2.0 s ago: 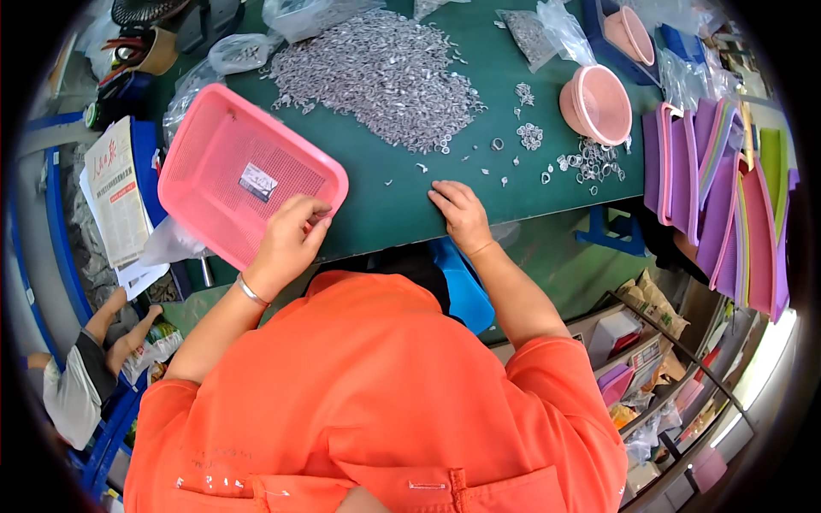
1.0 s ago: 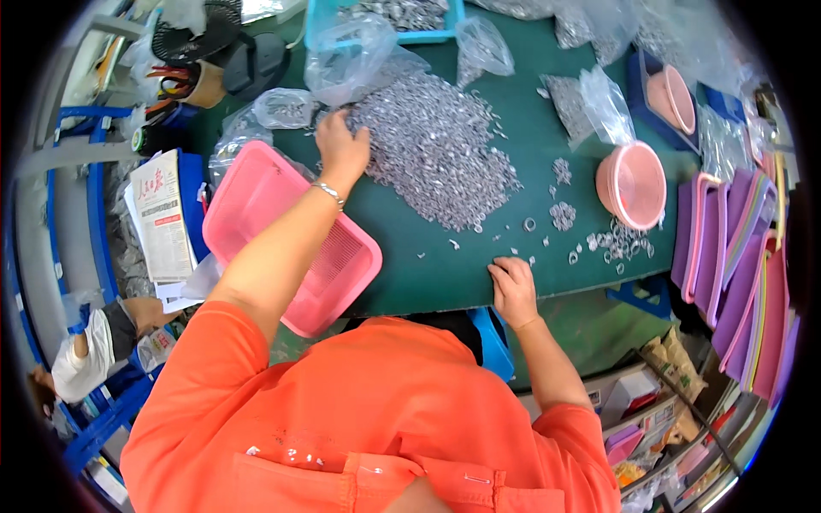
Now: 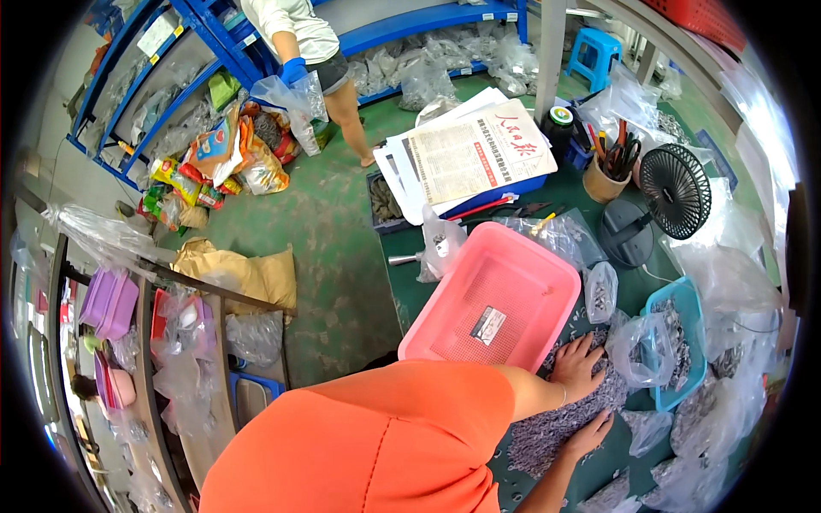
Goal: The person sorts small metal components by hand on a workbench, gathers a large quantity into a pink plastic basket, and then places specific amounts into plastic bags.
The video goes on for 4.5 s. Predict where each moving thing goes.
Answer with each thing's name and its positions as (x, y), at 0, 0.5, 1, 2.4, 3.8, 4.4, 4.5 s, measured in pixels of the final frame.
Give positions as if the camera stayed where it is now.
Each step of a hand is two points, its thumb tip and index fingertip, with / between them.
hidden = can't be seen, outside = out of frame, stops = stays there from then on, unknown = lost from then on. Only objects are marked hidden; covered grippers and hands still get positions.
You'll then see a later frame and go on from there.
left hand: (601, 369)/(600, 346) (606, 390)/(606, 374) (604, 397)/(602, 389) (487, 325)/(490, 322) (559, 403)/(563, 389) (573, 411)/(578, 411) (574, 409)/(579, 409)
right hand: (607, 411)/(612, 412) (611, 409)/(612, 400) (609, 412)/(612, 403) (502, 339)/(503, 333) (565, 436)/(577, 430) (578, 433)/(587, 423) (579, 432)/(589, 420)

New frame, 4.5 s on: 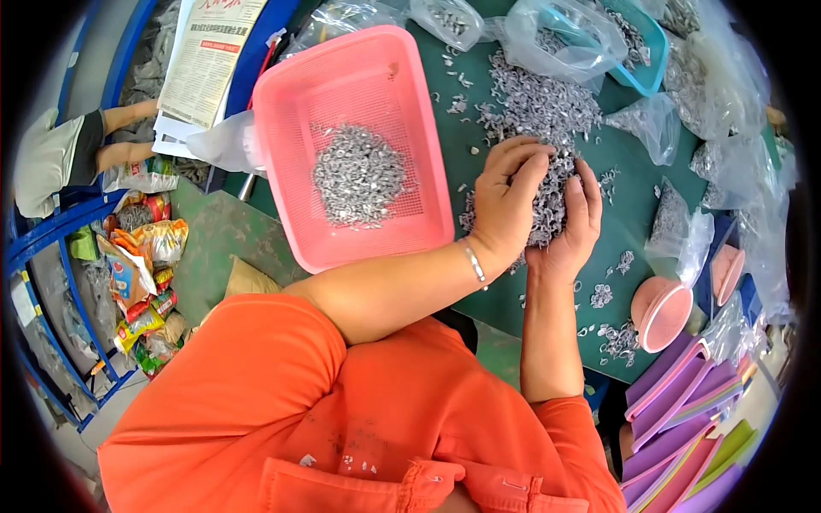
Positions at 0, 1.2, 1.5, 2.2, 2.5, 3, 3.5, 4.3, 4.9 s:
heap of small gray metal parts: (545, 173) (526, 152) (520, 167) (533, 180) (531, 159) (526, 189) (535, 172) (557, 171) (519, 190)
left hand: (538, 159)/(545, 154) (507, 82)/(497, 60) (520, 72)/(503, 57) (556, 133)/(562, 139) (430, 128)/(453, 126) (338, 134)/(341, 106) (548, 138)/(545, 121) (556, 136)/(563, 130) (332, 142)/(341, 130)
right hand: (573, 181)/(573, 159) (573, 89)/(589, 87) (568, 91)/(575, 84) (570, 152)/(564, 148) (449, 147)/(454, 137) (484, 240)/(549, 216) (513, 216)/(588, 185) (569, 191)/(581, 159) (372, 176)/(365, 147)

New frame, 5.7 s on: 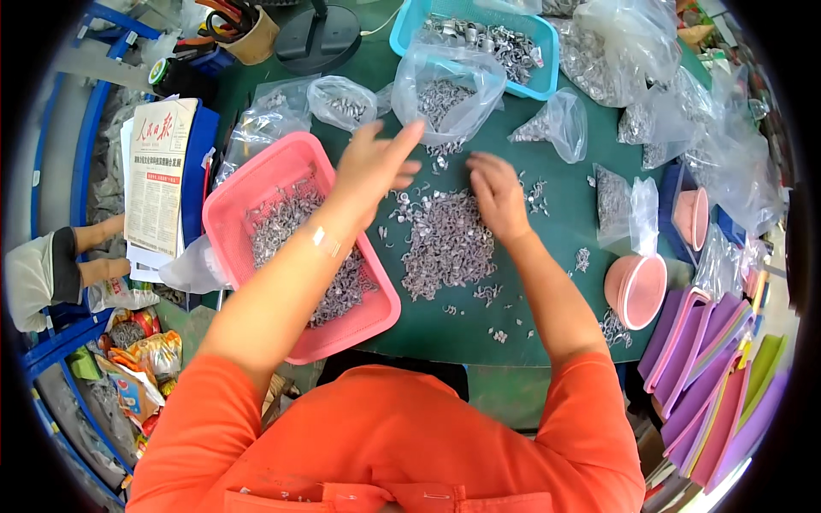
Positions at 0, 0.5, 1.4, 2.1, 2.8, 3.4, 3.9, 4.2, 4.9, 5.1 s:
open clear bag of metal parts: (446, 94) (484, 51) (279, 192) (450, 96) stops
heap of small gray metal parts: (449, 239) (449, 239) (441, 245) (443, 235) (455, 232) (423, 253) (423, 253) (410, 251) (419, 245) (415, 253)
left hand: (414, 124)/(395, 132) outside (126, 186)/(145, 213) (396, 123)/(407, 131) (466, 197)/(478, 199) (274, 238)/(282, 219) (246, 257)/(251, 243) (258, 297)/(253, 287) (266, 294)/(262, 292) (272, 291)/(276, 281)
right hand: (477, 175)/(474, 164) (446, 121)/(442, 106) (445, 202)/(435, 194) (459, 262)/(500, 208) (485, 217)/(483, 202) (298, 250)/(296, 222) (455, 184)/(457, 166) (408, 294)/(399, 256) (438, 208)/(437, 196) (313, 272)/(312, 256)

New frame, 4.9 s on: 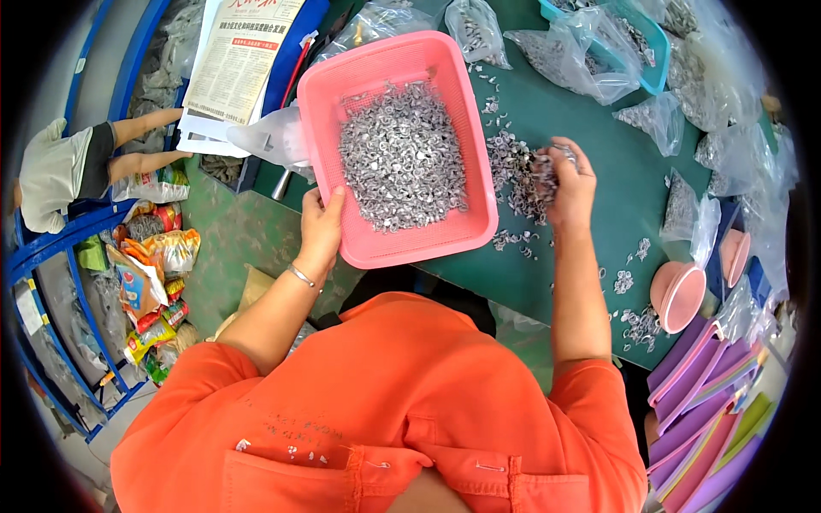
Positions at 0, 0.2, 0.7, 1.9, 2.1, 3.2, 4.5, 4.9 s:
pink rectangular plastic basket: (398, 150) (396, 148) (401, 150) (618, 276) (616, 224) (617, 163) stops
heap of small gray metal parts: (526, 177) (531, 179) (521, 172) (519, 186) (519, 186) (500, 190) (505, 180) (499, 165)
left hand: (339, 188)/(330, 187) (347, 185)/(350, 179) (346, 170)/(351, 161) (576, 300)/(579, 293) (576, 256)/(579, 244) (507, 137)/(513, 114) (524, 166)/(537, 147) (505, 133)/(519, 134)
right hand: (551, 150)/(551, 139) (420, 169)/(422, 152) (529, 196)/(538, 187) (657, 328)/(657, 311) (659, 275)/(658, 260) (518, 189)/(540, 163) (496, 183)/(534, 156) (509, 165)/(520, 143)

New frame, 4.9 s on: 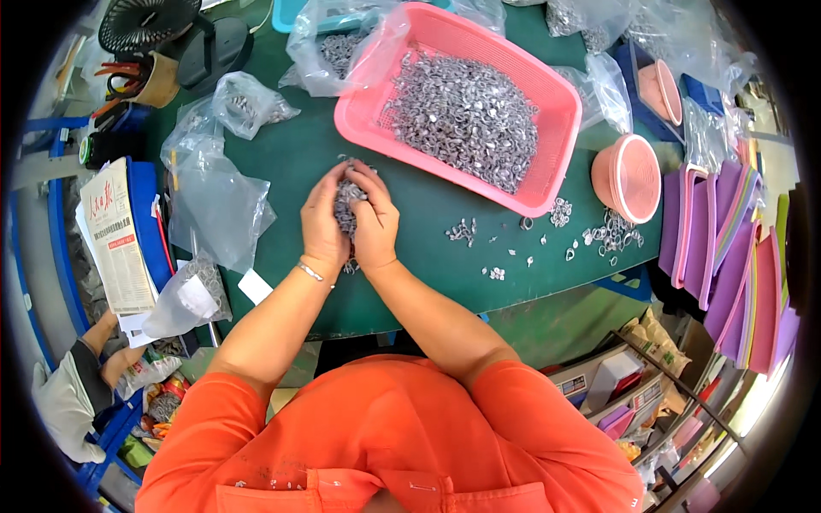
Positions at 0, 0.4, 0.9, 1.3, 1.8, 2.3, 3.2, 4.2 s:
heap of small gray metal parts: (349, 205) (451, 102) (456, 113) stops
left hand: (329, 177)/(347, 165) (434, 58)/(455, 60) (351, 153)/(351, 136) (327, 204)/(333, 181) (311, 213)/(307, 190) (363, 208)/(358, 185) (338, 247)/(358, 253) (386, 312)/(400, 321)
right hand: (354, 201)/(348, 175) (466, 78)/(454, 70) (462, 170)/(452, 157) (383, 219)/(370, 189) (337, 244)/(334, 227) (449, 79)/(461, 68) (409, 233)/(418, 204) (442, 304)/(436, 300)

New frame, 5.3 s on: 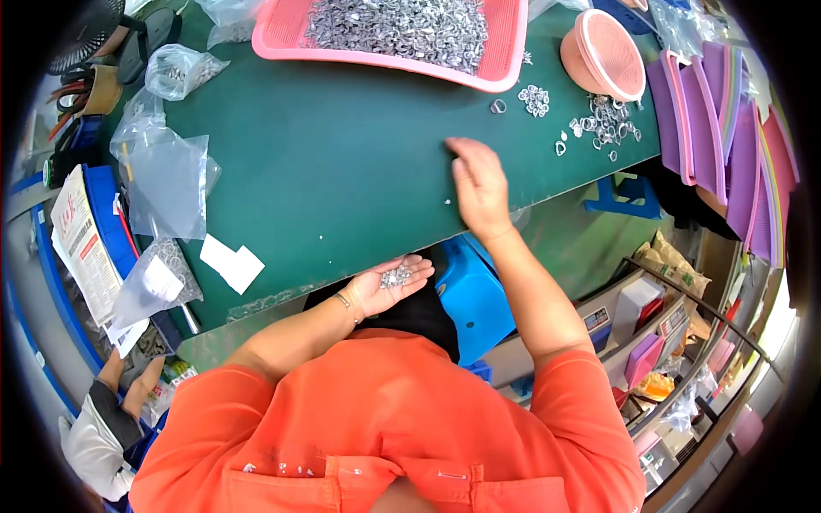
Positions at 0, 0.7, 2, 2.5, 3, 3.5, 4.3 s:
empty clear plastic bag: (164, 183) (164, 183) (173, 181) (173, 186) (346, 122) (322, 133) (322, 130)
small bunch of metal rings: (534, 100) (534, 100) (536, 93) (537, 140) (482, 151) (469, 142) (437, 144)
left hand: (400, 255)/(415, 258) (339, 263)/(363, 256) (135, 149)/(131, 147) (157, 203)/(156, 199) (304, 112)/(309, 115) (388, 154)/(358, 126) (383, 133)/(371, 130)
right hand: (461, 162)/(454, 145) (332, 267)/(310, 234) (522, 80)/(529, 89) (538, 116)/(536, 122) (481, 104)/(462, 101) (476, 111)/(465, 113) (436, 110)/(417, 120)

